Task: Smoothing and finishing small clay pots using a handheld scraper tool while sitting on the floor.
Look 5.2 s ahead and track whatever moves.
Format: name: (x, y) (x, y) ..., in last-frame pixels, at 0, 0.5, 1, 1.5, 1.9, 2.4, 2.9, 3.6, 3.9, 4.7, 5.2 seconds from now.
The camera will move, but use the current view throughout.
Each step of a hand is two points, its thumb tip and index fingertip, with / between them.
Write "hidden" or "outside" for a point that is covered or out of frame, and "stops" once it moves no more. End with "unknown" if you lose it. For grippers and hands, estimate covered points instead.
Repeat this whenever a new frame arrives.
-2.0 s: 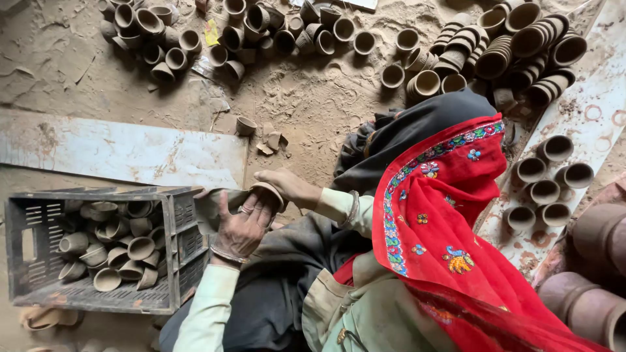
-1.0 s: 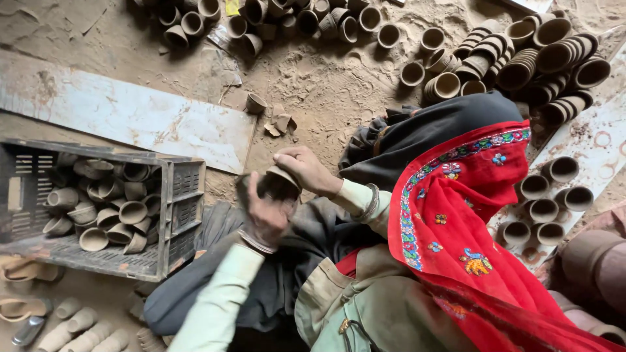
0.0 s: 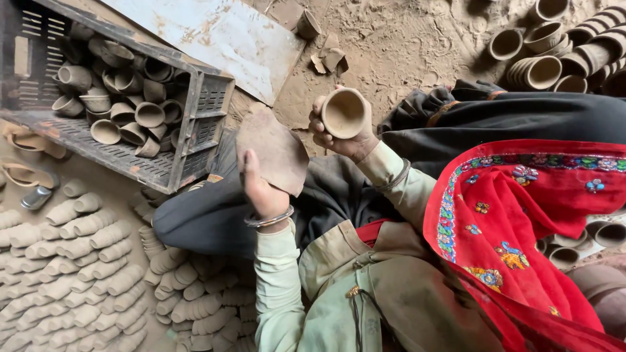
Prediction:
small clay cup: (344, 113) (334, 126) (352, 109) (326, 125) (329, 114) (323, 120) (324, 118) (326, 114) (326, 106) (342, 35) (296, 102)
flat clay-coated scraper pad: (273, 153) (284, 131) (305, 134) (289, 121) (284, 127) (280, 121) (299, 132) (269, 125) (292, 129) (254, 113) (278, 85)
left hand: (247, 153)/(249, 126) (333, 136)/(315, 101) (345, 131)/(331, 97) (311, 123)/(303, 96) (292, 137)/(281, 102) (285, 136)/(281, 98) (362, 142)/(351, 104) (258, 131)/(261, 114) (287, 140)/(279, 99) (231, 117)/(239, 86) (254, 109)/(274, 78)
right hand: (342, 85)/(320, 111) (338, 94)/(317, 100) (329, 106)/(327, 107) (339, 99)/(321, 109) (340, 93)/(313, 100) (332, 86)/(305, 107) (348, 123)/(339, 102) (336, 92)/(310, 101) (341, 79)/(315, 89) (325, 70)/(326, 36) (293, 115)/(282, 104)

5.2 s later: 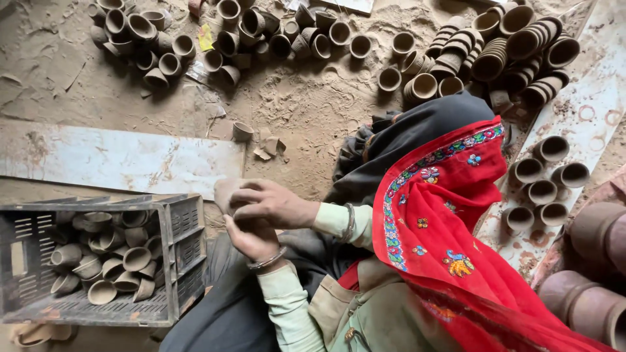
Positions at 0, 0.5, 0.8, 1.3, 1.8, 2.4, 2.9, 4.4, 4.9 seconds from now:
small clay cup: (245, 203) (248, 183) (272, 184) (289, 184) (283, 184) (280, 195) (283, 203) (289, 189) (259, 211)
flat clay-coated scraper pad: (232, 197) (235, 218) (225, 235) (241, 235) (256, 230) (247, 224) (277, 222) (253, 247) (255, 232)
left hand: (219, 223)/(228, 193) (211, 229)/(225, 195) (207, 254)/(208, 226) (224, 248)/(222, 227) (244, 240)/(239, 224) (254, 240)/(240, 214) (308, 222)/(303, 208) (228, 251)/(230, 229) (235, 233)/(232, 212)
right hand: (248, 214)/(234, 210) (251, 197)/(240, 186) (265, 209)/(248, 190) (276, 178)/(261, 179) (285, 161)/(270, 173) (279, 170)/(262, 186) (278, 185)/(271, 193) (278, 171)/(268, 194) (267, 188)/(255, 192)

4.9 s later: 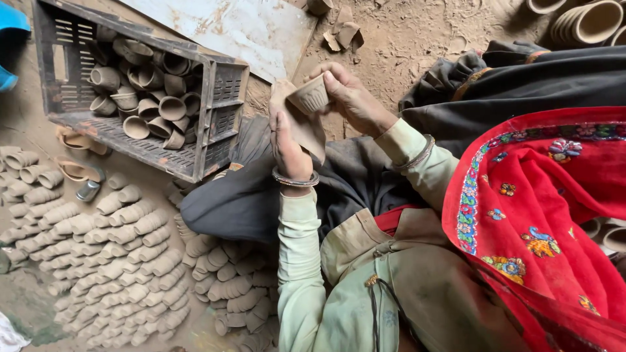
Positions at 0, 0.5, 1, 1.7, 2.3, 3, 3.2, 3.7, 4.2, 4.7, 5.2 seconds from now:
small clay cup: (310, 97) (313, 103) (321, 94) (323, 83) (320, 92) (317, 103) (314, 103) (316, 105) (323, 96) (324, 100) (320, 105)
flat clay-coated scraper pad: (298, 121) (287, 105) (281, 114) (297, 97) (292, 96) (284, 108) (285, 109) (282, 109) (295, 90) (297, 102) (292, 100)
left hand: (278, 114)/(280, 87) (285, 111)/(284, 76) (324, 117)/(305, 89) (327, 113)/(312, 86) (314, 99)/(297, 67) (260, 115)/(280, 92) (266, 119)/(284, 89) (270, 125)/(290, 103) (313, 103)/(298, 69) (314, 112)/(298, 84) (278, 111)/(291, 79)
right hand: (330, 73)/(313, 72) (325, 114)/(312, 98) (322, 118)/(326, 112) (327, 111)/(320, 95) (325, 122)/(319, 108) (333, 118)/(324, 104) (329, 120)/(319, 102) (328, 126)/(315, 107) (323, 123)/(317, 112) (329, 118)/(327, 112) (330, 125)/(319, 103)

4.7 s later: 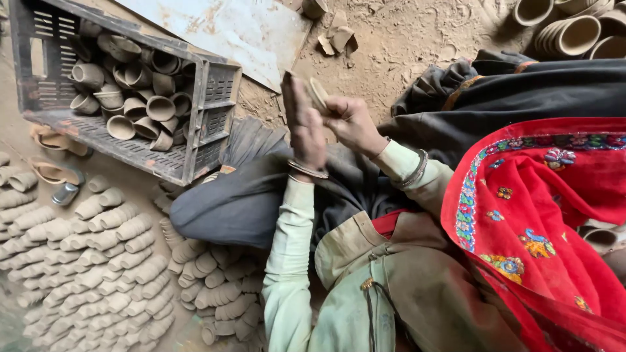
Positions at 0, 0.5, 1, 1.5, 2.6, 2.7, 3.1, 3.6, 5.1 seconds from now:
flat clay-coated scraper pad: (291, 98) (288, 94) (283, 97) (284, 105) (274, 99) (275, 98) (286, 103) (293, 111) (289, 96)
left hand: (309, 109)/(294, 78) (273, 106)/(287, 72) (278, 114)/(280, 70) (321, 108)/(304, 74) (257, 111)/(270, 89) (261, 110)/(273, 87) (310, 115)/(301, 80) (331, 121)/(324, 93) (284, 97)/(301, 83)
right hand: (322, 116)/(321, 110) (325, 123)/(314, 99) (327, 127)/(318, 109) (322, 123)/(321, 118) (329, 123)/(322, 108) (329, 124)/(321, 109) (324, 122)/(315, 107) (333, 110)/(328, 100) (322, 128)/(319, 117)

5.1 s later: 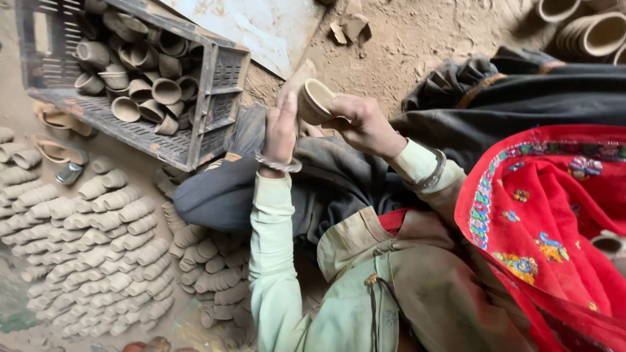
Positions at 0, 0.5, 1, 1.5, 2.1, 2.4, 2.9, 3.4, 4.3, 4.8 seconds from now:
small clay cup: (317, 102) (319, 102) (321, 102) (329, 101) (313, 109) (310, 106) (317, 97) (319, 92) (326, 90) (315, 103)
flat clay-coated scraper pad: (293, 92) (299, 105) (300, 91) (305, 86) (293, 89) (294, 104) (283, 102) (286, 101) (286, 123) (291, 92)
left hand: (289, 94)/(306, 79) (344, 123)/(336, 92) (304, 93)/(316, 100) (318, 111)/(310, 80) (306, 108)/(296, 83) (275, 110)/(290, 95) (268, 115)/(279, 100) (311, 116)/(304, 87) (329, 120)/(317, 96) (299, 100)/(299, 84)
right hand: (326, 126)/(323, 114) (329, 119)/(324, 96) (332, 124)/(323, 113) (328, 123)/(320, 105) (323, 131)/(323, 118) (323, 124)/(312, 105) (331, 107)/(320, 89) (326, 118)/(317, 98) (330, 112)/(324, 96) (325, 119)/(321, 110)

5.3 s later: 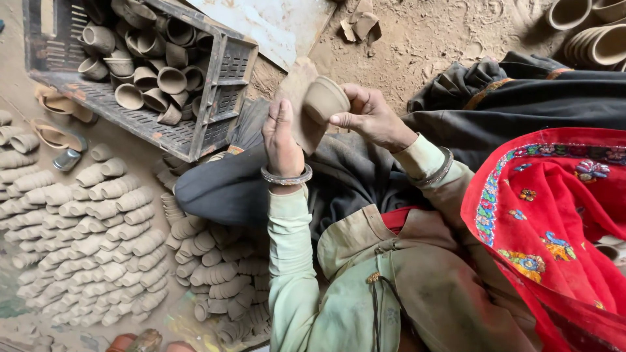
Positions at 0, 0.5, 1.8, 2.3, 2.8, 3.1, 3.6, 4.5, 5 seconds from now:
small clay cup: (325, 100) (336, 85) (313, 95) (316, 115) (404, 63) (523, 115) outside (533, 134) hidden
flat clay-coated scraper pad: (300, 104) (288, 106) (294, 76) (301, 85) (273, 74) (304, 13) (250, 11) (261, 22) outside
left hand: (283, 104)/(293, 89) (270, 115)/(276, 93) (274, 82)/(285, 52) (285, 106)/(292, 86) (257, 70)/(265, 32) (239, 6)/outside outside (224, 34)/outside outside
right hand: (332, 120)/(323, 101) (350, 102)/(336, 79) (324, 116)/(322, 106) (323, 130)/(332, 83) (396, 99)/(411, 80) outside (622, 168)/outside (505, 146)/(527, 143) unknown

